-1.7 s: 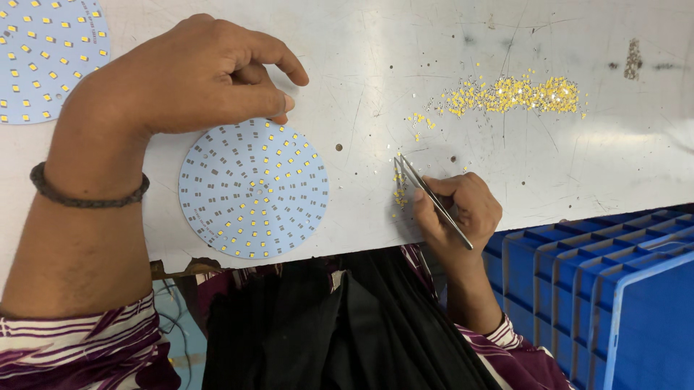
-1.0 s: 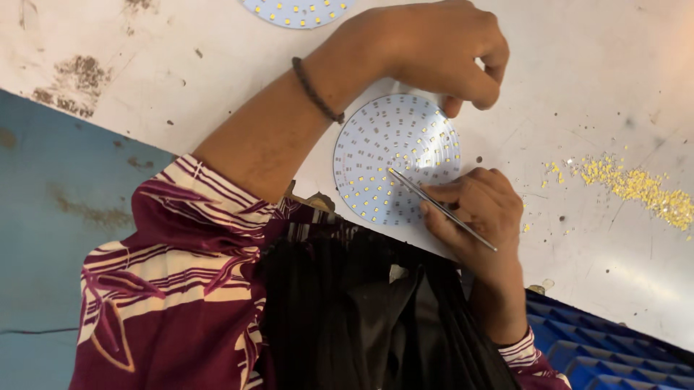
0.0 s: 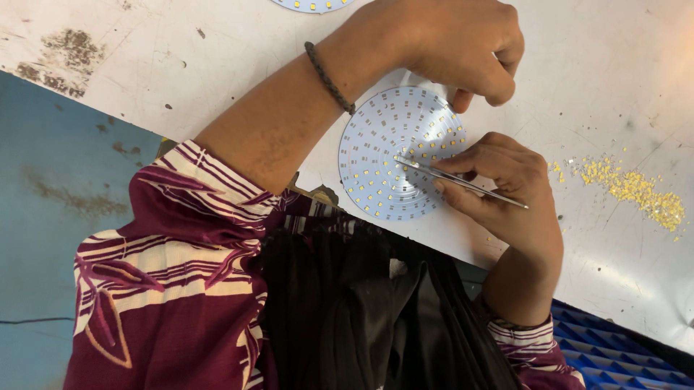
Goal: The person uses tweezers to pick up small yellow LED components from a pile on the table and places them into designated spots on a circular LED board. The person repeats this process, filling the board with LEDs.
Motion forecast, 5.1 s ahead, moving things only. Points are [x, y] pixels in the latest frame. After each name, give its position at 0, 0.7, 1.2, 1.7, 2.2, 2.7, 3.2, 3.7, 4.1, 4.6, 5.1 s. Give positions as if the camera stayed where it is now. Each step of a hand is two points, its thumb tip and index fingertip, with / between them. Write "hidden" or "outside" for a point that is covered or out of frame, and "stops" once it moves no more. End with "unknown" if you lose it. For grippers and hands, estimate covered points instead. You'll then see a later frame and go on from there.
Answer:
metal tweezers: [462, 182] [501, 301] [660, 231] [572, 191] [582, 229] [504, 247] [504, 242] [465, 258] [451, 226] [518, 223] [513, 217]
pile of small yellow LEDs: [631, 187] [631, 187] [629, 181] [625, 177] [614, 169] stops
left hand: [483, 95]/[484, 89] [472, 90]/[477, 71] [463, 101]/[466, 84] [475, 108]/[480, 85] [465, 102]/[473, 82] [461, 104]/[471, 85] [459, 104]/[472, 81] [471, 94]/[474, 83] [473, 96]/[476, 83] [470, 98]/[479, 83] [466, 103]/[476, 88]
right hand: [445, 185]/[451, 167] [481, 295]/[485, 289] [653, 212]/[637, 204] [579, 186]/[564, 180] [598, 229]/[582, 227] [491, 228]/[501, 228] [490, 224]/[502, 224] [447, 232]/[460, 233] [429, 212]/[444, 207] [501, 206]/[508, 205] [498, 197]/[512, 200]

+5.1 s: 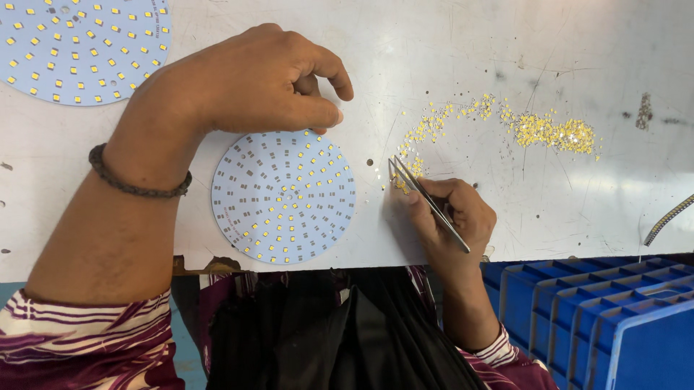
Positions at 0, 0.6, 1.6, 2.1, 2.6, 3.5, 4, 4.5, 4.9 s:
metal tweezers: [430, 205] [427, 205] [383, 249] [365, 259] [431, 239] [406, 246] [333, 263] [405, 270] [438, 238]
left hand: [323, 120]/[338, 95] [322, 122]/[336, 97] [327, 109]/[334, 91] [327, 111]/[335, 90] [320, 114]/[332, 88] [319, 113]/[329, 88] [323, 105]/[332, 84] [318, 115]/[330, 89] [307, 116]/[321, 87]
right hand: [409, 190]/[425, 187] [406, 192]/[421, 186] [361, 243]/[373, 237] [343, 247]/[359, 242] [412, 222]/[423, 218] [382, 235]/[394, 229] [315, 246]/[329, 243] [381, 258]/[397, 251] [418, 223]/[429, 220]

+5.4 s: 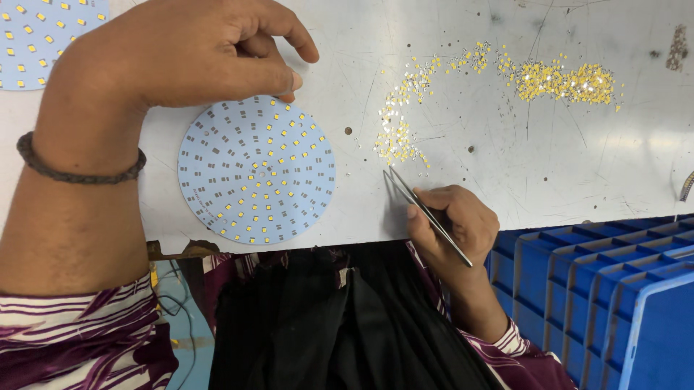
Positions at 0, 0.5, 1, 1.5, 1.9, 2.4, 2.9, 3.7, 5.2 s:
metal tweezers: [429, 217] [374, 247] [340, 251] [444, 213] [437, 215] [331, 224] [302, 200] [427, 136] [298, 201]
left hand: [285, 84]/[302, 51] [291, 69]/[309, 42] [292, 71]/[309, 44] [292, 73]/[307, 40] [294, 72]/[309, 44] [305, 84]/[316, 70] [307, 90]/[314, 79] [304, 100]/[322, 75] [310, 95]/[324, 80]
right hand: [409, 199]/[425, 196] [356, 233]/[372, 226] [320, 237]/[334, 232] [429, 195]/[442, 195] [415, 198]/[429, 198] [308, 211]/[319, 205] [278, 193]/[288, 184] [410, 121]/[418, 116] [275, 188]/[286, 181]

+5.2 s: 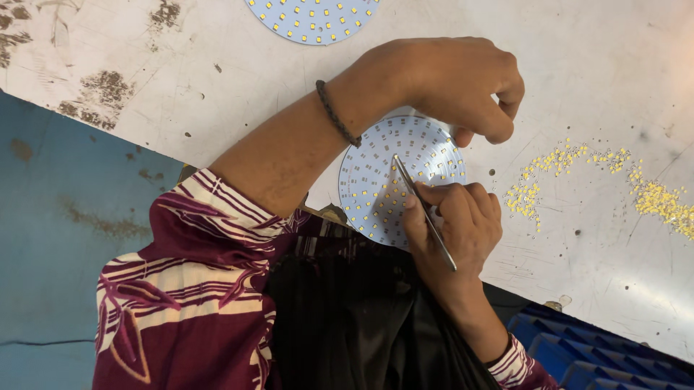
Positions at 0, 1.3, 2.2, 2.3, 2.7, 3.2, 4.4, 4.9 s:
metal tweezers: [425, 213] [581, 195] [550, 213] [492, 224] [445, 224] [433, 221] [541, 218] [476, 249]
left hand: [486, 135]/[487, 128] [476, 148]/[479, 129] [483, 139]/[478, 133] [485, 136]/[478, 131] [479, 135]/[475, 130] [482, 132]/[474, 129] [478, 135]/[486, 119] [476, 129]/[482, 120]
right hand: [408, 196]/[422, 193] [575, 167]/[582, 170] [544, 203]/[530, 215] [478, 206]/[478, 211] [429, 203]/[442, 203] [415, 202]/[432, 201] [532, 202]/[539, 203] [456, 240]/[468, 236]

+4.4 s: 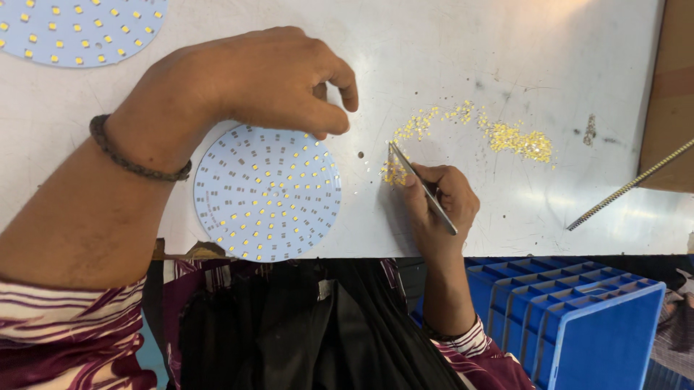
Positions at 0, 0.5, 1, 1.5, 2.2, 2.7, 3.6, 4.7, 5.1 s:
metal tweezers: [424, 188] [372, 239] [385, 235] [421, 222] [405, 228] [406, 226] [385, 217] [417, 209] [419, 208]
partly filled round LED board: [268, 191] [264, 186] [258, 194] [257, 190] [259, 189] [261, 188] [258, 184] [251, 191] [252, 191]
left hand: [331, 127]/[342, 104] [328, 121]/[336, 106] [325, 123]/[334, 108] [319, 122]/[332, 97] [323, 122]/[333, 97] [324, 121]/[334, 97] [327, 123]/[333, 107] [323, 139]/[335, 113] [328, 136]/[339, 113]
right hand: [412, 175]/[420, 173] [351, 235]/[362, 227] [369, 223]/[376, 217] [406, 208]/[411, 205] [386, 219]/[396, 214] [388, 216]/[398, 209] [365, 220]/[368, 207] [401, 200]/[408, 193] [401, 200]/[408, 192]

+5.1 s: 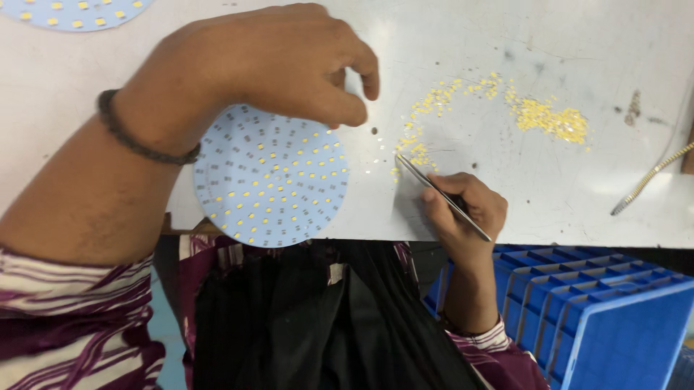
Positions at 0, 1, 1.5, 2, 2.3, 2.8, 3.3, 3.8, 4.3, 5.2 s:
metal tweezers: [445, 197] [350, 244] [427, 235] [430, 227] [431, 226] [436, 224] [390, 222] [369, 214] [455, 217] [422, 217]
left hand: [353, 117]/[365, 92] [356, 120]/[358, 105] [351, 120]/[360, 101] [345, 118]/[360, 89] [343, 118]/[360, 87] [340, 120]/[354, 93] [357, 115]/[361, 100] [357, 118]/[358, 107] [352, 123]/[365, 96] [359, 117]/[365, 95]
right hand: [425, 188]/[434, 181] [329, 228]/[347, 227] [403, 221]/[414, 216] [411, 212]/[428, 211] [414, 210]/[429, 208] [418, 208]/[430, 206] [371, 216]/[380, 208] [348, 212]/[356, 200] [434, 203]/[443, 200] [396, 210]/[406, 200]

